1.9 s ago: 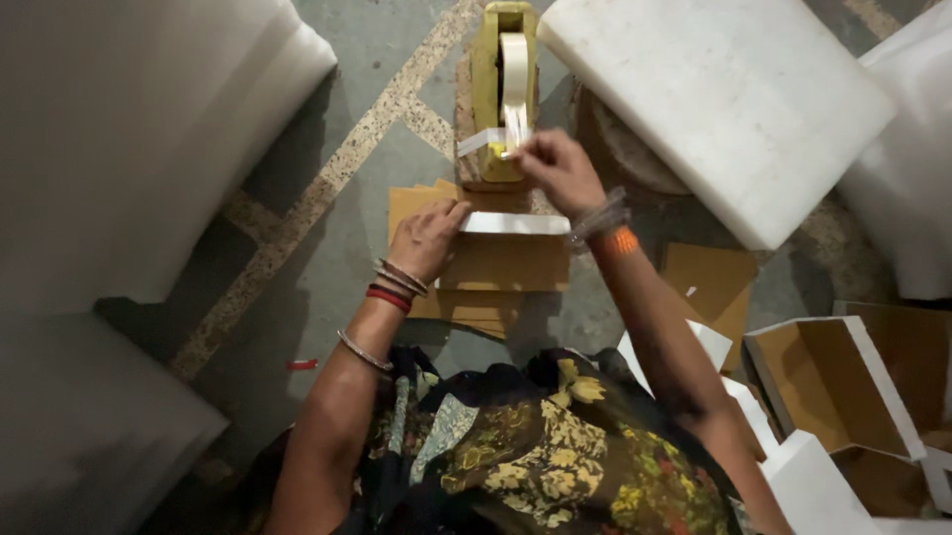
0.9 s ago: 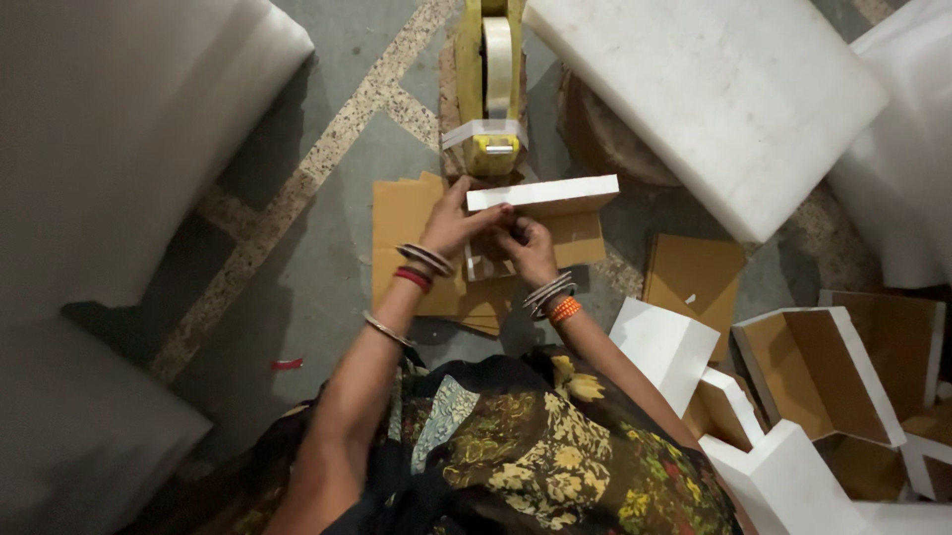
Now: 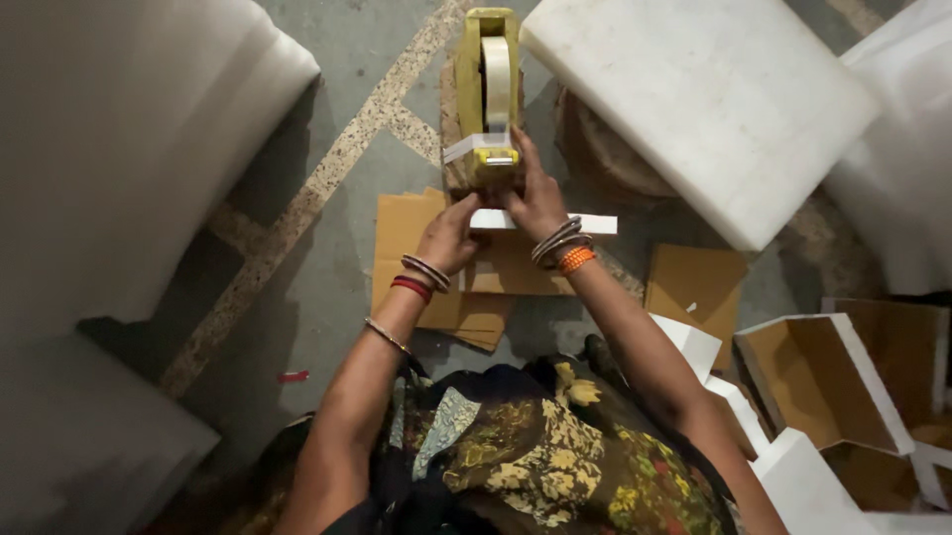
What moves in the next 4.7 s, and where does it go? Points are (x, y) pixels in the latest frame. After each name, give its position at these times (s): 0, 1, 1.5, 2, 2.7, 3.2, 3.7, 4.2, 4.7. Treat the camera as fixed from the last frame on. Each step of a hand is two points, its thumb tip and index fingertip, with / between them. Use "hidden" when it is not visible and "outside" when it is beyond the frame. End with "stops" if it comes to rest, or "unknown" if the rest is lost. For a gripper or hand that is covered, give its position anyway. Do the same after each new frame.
white foam corner piece lined with cardboard: (533, 247) (523, 272) (637, 289) (896, 385) stops
white L-shaped foam corner piece: (806, 484) (806, 484) (806, 484) (806, 484) (780, 396) (492, 299) (472, 269) stops
brown cardboard sheet: (424, 262) (424, 262) (424, 262) (451, 273) (435, 286) (416, 242) (455, 253) (462, 229) (468, 223)
left hand: (474, 239)/(476, 197) (463, 248)/(463, 228) (466, 273)/(457, 237) (462, 274)/(465, 224) (448, 278)/(450, 221) (451, 223)/(448, 199) (512, 261)/(490, 248) (425, 262)/(419, 233) (451, 258)/(431, 231)
right hand: (502, 188)/(517, 126) (531, 213)/(545, 191) (663, 310)/(674, 272) (801, 496)/(858, 453) (810, 452)/(824, 413) (484, 352)/(481, 329) (454, 324)/(443, 289) (451, 325)/(435, 282) (451, 317)/(435, 283)

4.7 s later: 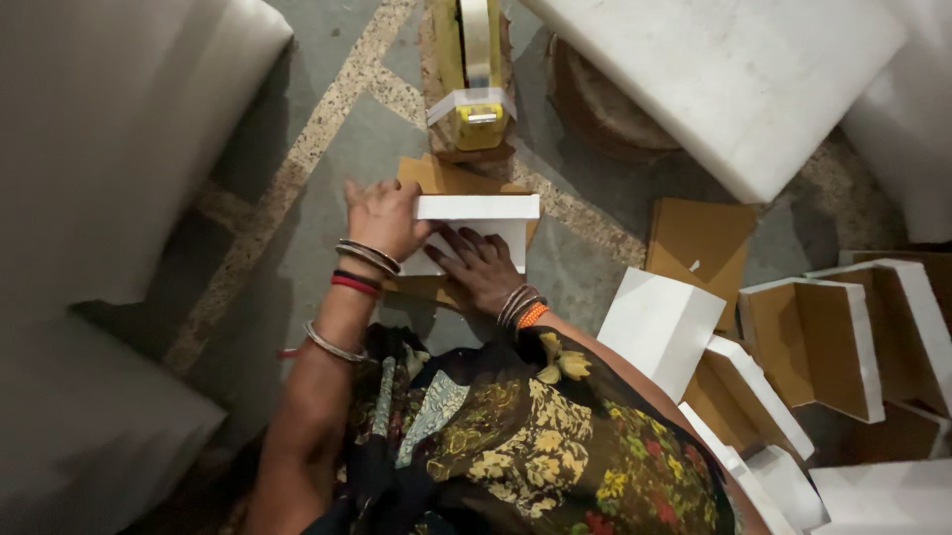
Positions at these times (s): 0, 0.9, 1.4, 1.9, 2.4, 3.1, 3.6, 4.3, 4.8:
white L-shaped foam corner piece: (464, 227) (467, 234) (465, 234) (467, 232) (472, 234) (471, 231) (474, 222) (472, 202) (468, 204)
brown cardboard sheet: (699, 250) (699, 250) (670, 236) (663, 264) (701, 255) (691, 100) (657, 102) (464, 257) (469, 256)
brown cardboard sheet: (454, 184) (467, 192) (464, 190) (462, 187) (469, 188) (463, 186) (453, 174) (429, 174) (426, 178)
left hand: (442, 223)/(421, 197) (468, 229)/(450, 194) (468, 227)/(450, 193) (469, 229)/(451, 194) (472, 227)/(454, 193) (470, 225)/(454, 191) (473, 218)/(457, 189) (473, 208)/(458, 183) (458, 229)/(456, 185)
right hand: (449, 283)/(430, 250) (668, 258)/(738, 230) (677, 252)/(737, 211) (690, 267)/(698, 259) (760, 263)/(762, 233) (714, 88)/(744, 38) (699, 95)/(701, 86) (484, 238)/(475, 229) (476, 232)/(466, 220)

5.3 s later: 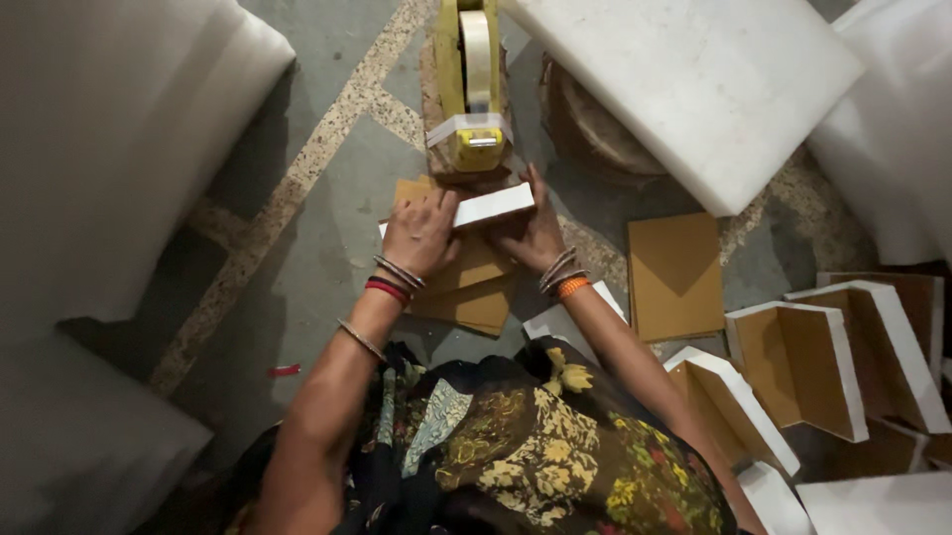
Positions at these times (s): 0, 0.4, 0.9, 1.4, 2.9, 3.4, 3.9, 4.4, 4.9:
white L-shaped foam corner piece: (464, 214) (462, 212) (454, 209) (451, 203) (462, 225) (466, 225) (479, 228) (492, 218) (518, 202)
brown cardboard sheet: (467, 259) (465, 256) (470, 248) (466, 241) (466, 268) (472, 264) (477, 266) (490, 253) (500, 240)
left hand: (454, 241)/(450, 208) (454, 228)/(446, 203) (440, 223)/(440, 191) (439, 211)/(438, 184) (450, 227)/(458, 204) (444, 229)/(458, 204) (444, 222)/(462, 199) (422, 223)/(436, 188) (446, 215)/(458, 179)
right hand: (491, 239)/(535, 164) (494, 228)/(512, 178) (536, 140)/(524, 134) (504, 226)/(502, 227) (502, 197)/(521, 141) (504, 208)/(505, 179) (521, 242)/(509, 209) (526, 108)/(516, 96) (496, 225)/(490, 217)

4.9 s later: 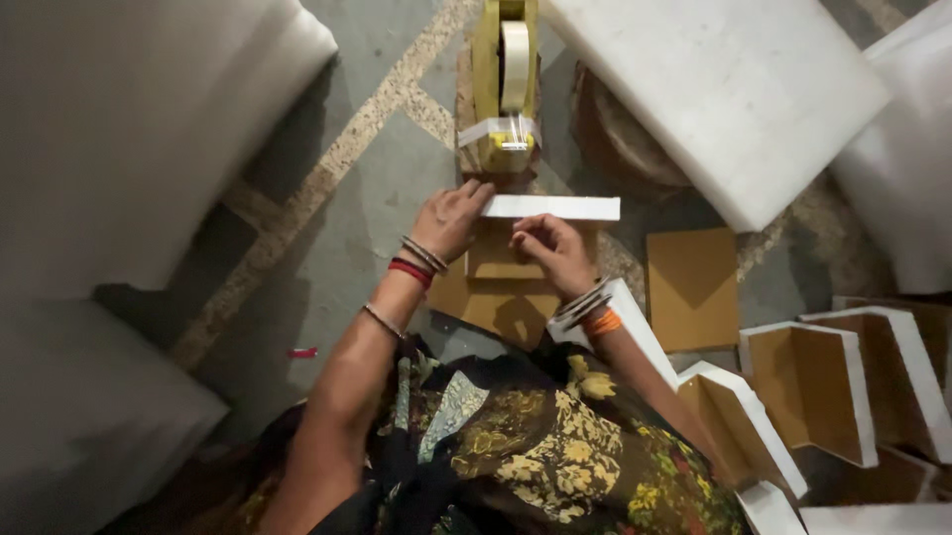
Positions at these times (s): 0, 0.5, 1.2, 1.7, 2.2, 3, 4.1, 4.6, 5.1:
white L-shaped foam corner piece: (544, 217) (554, 216) (555, 212) (552, 248) (545, 258) (549, 219) (474, 224) (477, 227) (472, 233)
brown cardboard sheet: (524, 253) (560, 251) (536, 251) (528, 278) (537, 284) (557, 256) hidden hidden hidden
left hand: (473, 223)/(489, 190) (498, 223)/(501, 190) (484, 226)/(482, 179) (478, 240)/(483, 217) (479, 246)/(482, 225) (520, 233)/(511, 191) (481, 223)/(485, 201) (475, 235)/(486, 201) (482, 224)/(493, 203)
right hand: (521, 238)/(516, 229) (511, 241)/(508, 234) (524, 192)/(539, 145) (508, 206)/(539, 142) (529, 226)/(528, 202) (576, 248)/(582, 239) (523, 243)/(519, 235) (540, 229)/(548, 182) (526, 177)/(530, 128)

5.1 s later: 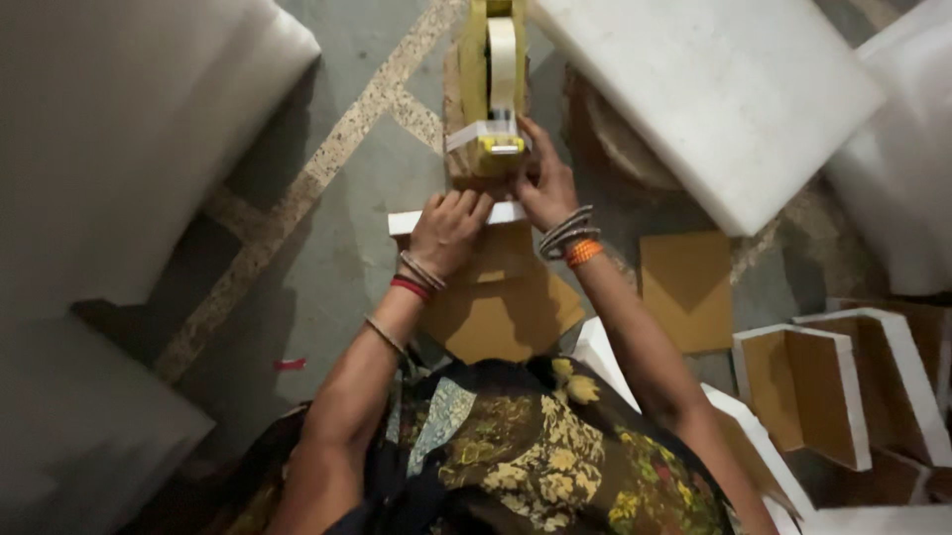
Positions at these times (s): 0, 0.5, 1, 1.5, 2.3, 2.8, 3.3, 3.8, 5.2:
white L-shaped foam corner piece: (467, 229) (473, 238) (485, 241) (489, 233) (526, 230) (544, 215) (542, 211) (541, 217) (535, 253)
brown cardboard sheet: (485, 259) (493, 265) (497, 272) (495, 267) (523, 255) (559, 240) (562, 241) (526, 250) (533, 274)
left hand: (476, 220)/(487, 198) (487, 228)/(497, 204) (491, 237)/(503, 216) (486, 221)/(499, 202) (466, 227)/(474, 198) (482, 211)/(484, 186) (504, 210)/(489, 194) (478, 227)/(475, 178) (476, 254)/(474, 230)
right hand: (520, 171)/(524, 122) (518, 195)/(524, 146) (537, 215)/(536, 174) (537, 247)/(528, 213) (515, 112)/(511, 124) (505, 240)/(499, 236) (499, 232)/(495, 231) (515, 180)/(528, 134) (516, 223)/(526, 192)

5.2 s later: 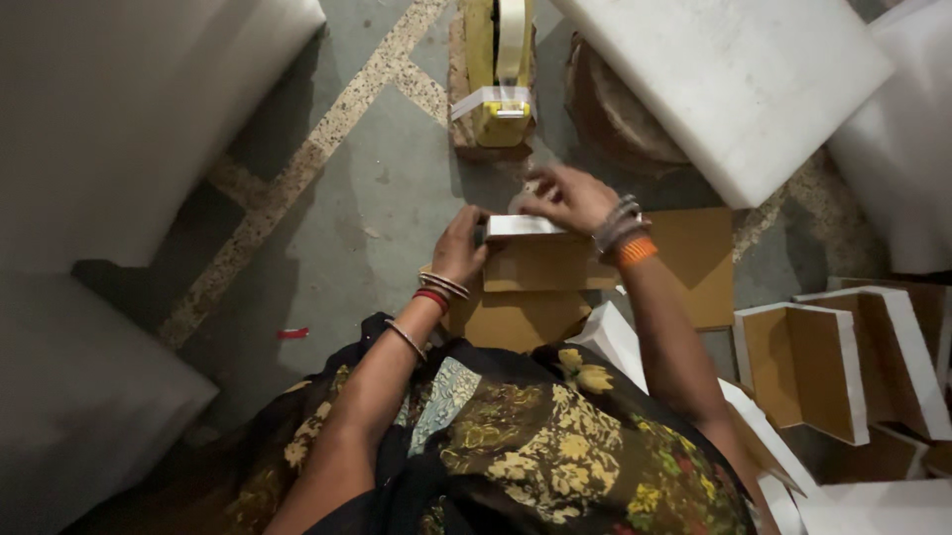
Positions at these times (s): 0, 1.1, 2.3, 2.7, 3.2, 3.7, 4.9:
white L-shaped foam corner piece: (547, 244) outside (934, 377) stops
white L-shaped foam corner piece: (610, 336) (610, 336) (676, 337) (611, 343) (645, 212) (501, 283) (529, 243)
brown cardboard sheet: (544, 265) outside (944, 389) stops
brown cardboard sheet: (513, 318) (548, 307) (486, 260) (479, 248) (488, 241) (484, 233) (526, 198)
left hand: (487, 243)/(486, 218) (498, 287)/(498, 241) (438, 218)/(428, 201) (434, 209)/(426, 192) (445, 212)/(439, 195) (432, 217)/(436, 197) (481, 241)/(475, 216)
right hand: (529, 212)/(540, 181) (891, 479)/(928, 437) (637, 397)/(648, 336) (609, 386)/(618, 327) (626, 305)/(660, 277) (493, 325)/(479, 294) (521, 244)/(556, 193)

